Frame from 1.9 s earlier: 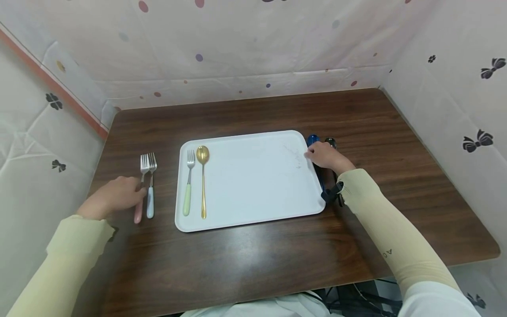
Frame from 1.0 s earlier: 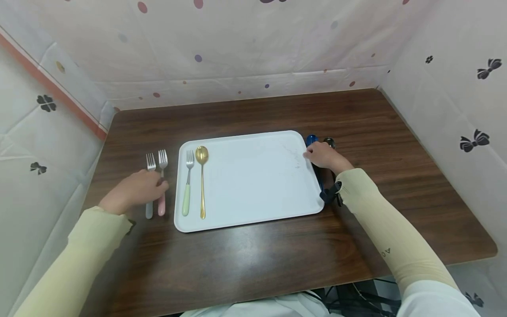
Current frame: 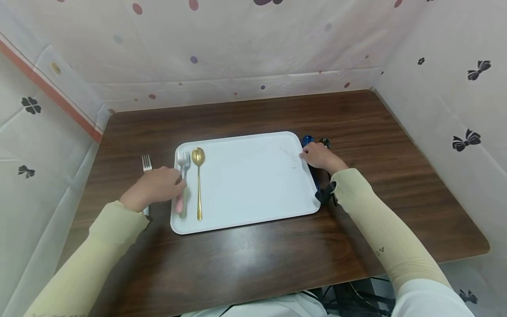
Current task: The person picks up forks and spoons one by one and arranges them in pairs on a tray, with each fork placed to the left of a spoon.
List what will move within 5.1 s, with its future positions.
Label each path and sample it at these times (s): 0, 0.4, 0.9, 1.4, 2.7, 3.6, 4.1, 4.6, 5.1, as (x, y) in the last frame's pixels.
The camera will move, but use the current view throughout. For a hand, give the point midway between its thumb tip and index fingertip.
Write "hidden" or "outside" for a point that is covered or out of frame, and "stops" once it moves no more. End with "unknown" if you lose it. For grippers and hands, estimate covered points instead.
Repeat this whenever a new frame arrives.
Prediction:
pink-handled fork: (181, 181) (190, 181) (197, 180) (201, 180) (219, 176) (227, 176) stops
left hand: (179, 187) (187, 186) (195, 185) (198, 186) (215, 181) (224, 181) (228, 180) stops

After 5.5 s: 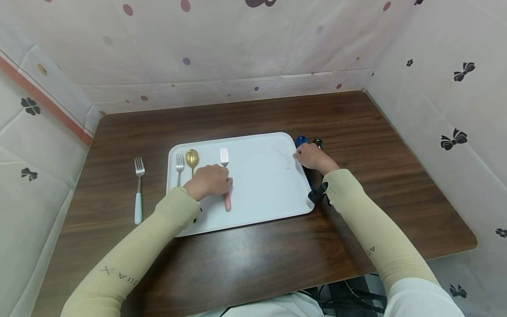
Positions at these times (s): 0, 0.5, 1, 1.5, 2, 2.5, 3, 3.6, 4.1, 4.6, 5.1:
left hand: (226, 183) (223, 181) (217, 179) (210, 178) (198, 178) (186, 178) (178, 179) (172, 181) stops

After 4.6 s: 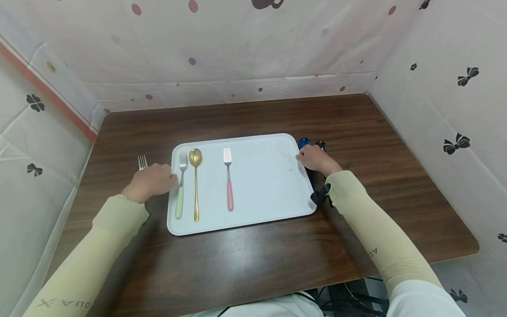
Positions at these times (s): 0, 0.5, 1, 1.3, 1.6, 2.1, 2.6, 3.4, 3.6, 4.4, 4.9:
right hand: (300, 159) (300, 158) (300, 159) (302, 160) (304, 160) (311, 156) (320, 157) (325, 161) stops

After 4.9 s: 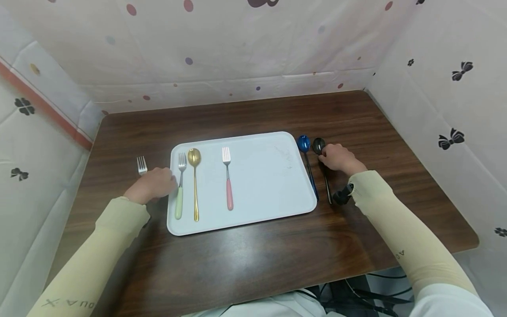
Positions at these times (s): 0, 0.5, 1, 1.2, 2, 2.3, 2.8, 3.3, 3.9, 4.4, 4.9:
black long-handled spoon: (325, 171) (324, 172) (321, 171) (319, 170) (311, 169) (309, 170) (304, 171) (299, 171) (294, 171) (291, 171) (290, 172)
right hand: (325, 161) (325, 162) (324, 161) (322, 159) (314, 158) (311, 158) (306, 158) (300, 159) (295, 160) (291, 160) (290, 160)

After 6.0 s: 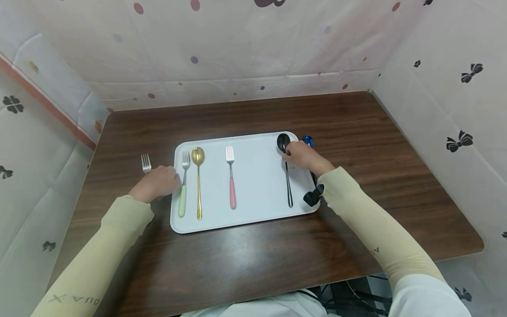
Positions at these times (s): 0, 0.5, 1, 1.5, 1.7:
black long-handled spoon: (287, 171) (285, 171) (281, 172) (277, 172) (276, 172)
right hand: (287, 161) (285, 160) (281, 161) (277, 162) (276, 162)

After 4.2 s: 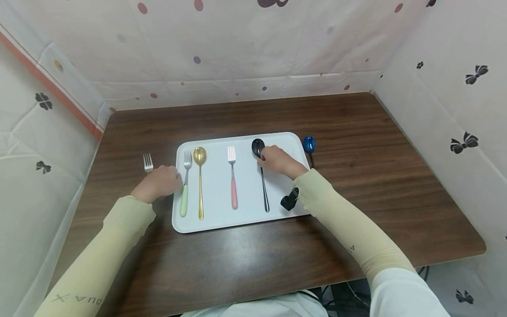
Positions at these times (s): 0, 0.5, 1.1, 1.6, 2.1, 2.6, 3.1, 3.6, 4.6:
black long-handled spoon: (262, 175) (260, 176) (255, 176) (253, 177) (250, 177) stops
right hand: (263, 165) (259, 166) (254, 166) (252, 167) (250, 167) stops

